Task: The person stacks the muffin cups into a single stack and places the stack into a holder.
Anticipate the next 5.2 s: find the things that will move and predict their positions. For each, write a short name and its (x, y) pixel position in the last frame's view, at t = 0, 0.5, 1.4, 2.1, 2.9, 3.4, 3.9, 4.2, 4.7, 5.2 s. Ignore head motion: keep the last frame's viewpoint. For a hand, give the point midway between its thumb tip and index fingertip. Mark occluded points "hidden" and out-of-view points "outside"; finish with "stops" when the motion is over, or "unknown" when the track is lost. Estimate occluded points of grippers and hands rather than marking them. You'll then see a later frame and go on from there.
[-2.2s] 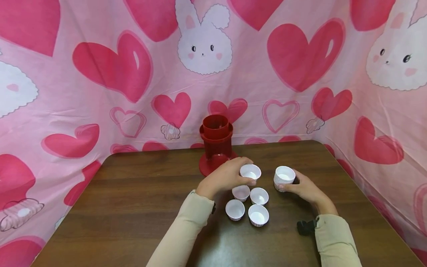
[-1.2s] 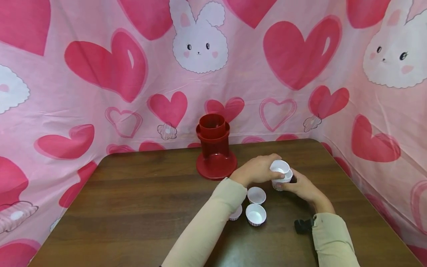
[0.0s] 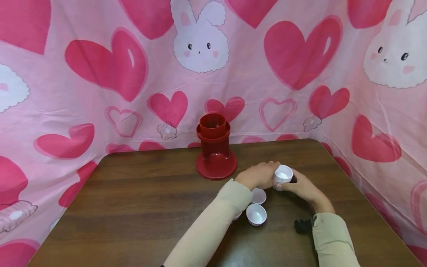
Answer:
white paper muffin cup: (239, 192) (239, 192) (239, 192) (237, 191) (231, 186) (233, 179) (242, 175) (246, 173) (254, 170) (264, 169)
left hand: (279, 174) (246, 180) (237, 193) (241, 191) (233, 188) (236, 181) (245, 177) (250, 176) (257, 171) (268, 170)

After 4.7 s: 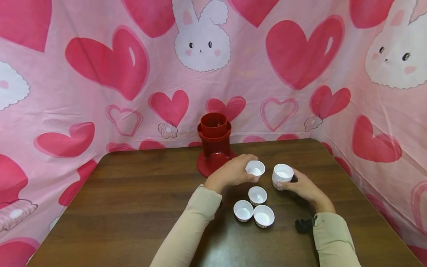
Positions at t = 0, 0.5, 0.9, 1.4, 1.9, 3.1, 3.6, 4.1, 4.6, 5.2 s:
white paper muffin cup: (255, 170) (265, 169) (274, 168) (281, 168) (285, 167) (284, 172) stops
left hand: (259, 171) (269, 170) (278, 169) (285, 169) (290, 166) (280, 173) (256, 188) (246, 210) (244, 214) (237, 209)

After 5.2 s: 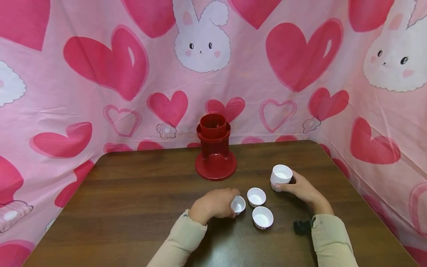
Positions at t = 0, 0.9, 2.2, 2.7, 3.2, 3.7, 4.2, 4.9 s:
white paper muffin cup: (238, 205) (233, 193) (252, 171) (259, 169) (270, 167) (275, 169) (281, 171) (284, 169)
left hand: (236, 211) (236, 198) (256, 171) (264, 169) (274, 167) (279, 169) (287, 171) (289, 168)

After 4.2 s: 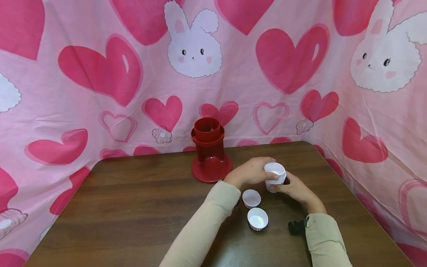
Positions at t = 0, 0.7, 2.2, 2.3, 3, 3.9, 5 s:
white paper muffin cup: (251, 199) (251, 199) (251, 199) (251, 199) (251, 200) (251, 201) (248, 182)
left hand: (280, 171) (282, 169) (255, 190) (254, 194) (256, 198) (256, 199) (253, 182)

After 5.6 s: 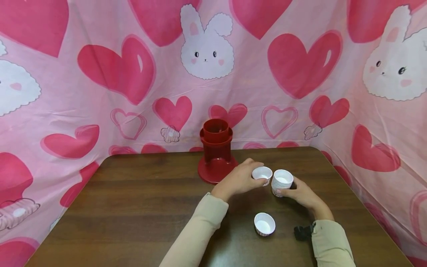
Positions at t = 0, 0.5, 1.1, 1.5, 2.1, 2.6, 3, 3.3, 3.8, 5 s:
white paper muffin cup: (262, 176) (271, 173) (275, 171) (279, 172) (287, 171) (284, 178) stops
left hand: (267, 175) (276, 172) (280, 171) (283, 171) (292, 170) (288, 178) (283, 180) (277, 187) (273, 217) (266, 224)

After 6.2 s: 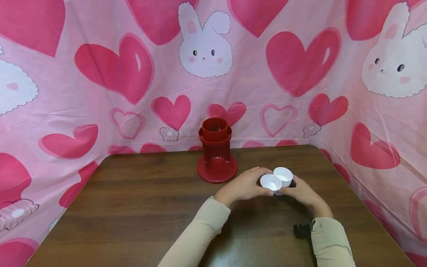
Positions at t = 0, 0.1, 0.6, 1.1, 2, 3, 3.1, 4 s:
stack of white muffin cups: (284, 182) (284, 182) (281, 186) (281, 186) (281, 184) (279, 183) (277, 182) (257, 151)
white paper muffin cup: (270, 184) (272, 182) (277, 174) (282, 170) (282, 176) (281, 175) (279, 173) (259, 143)
left hand: (275, 186) (276, 183) (281, 175) (287, 170) (283, 177) (278, 181) (277, 179) (256, 147)
right hand: (280, 183) (280, 183) (280, 182) (279, 182) (279, 184) (283, 181) (281, 179) (261, 149)

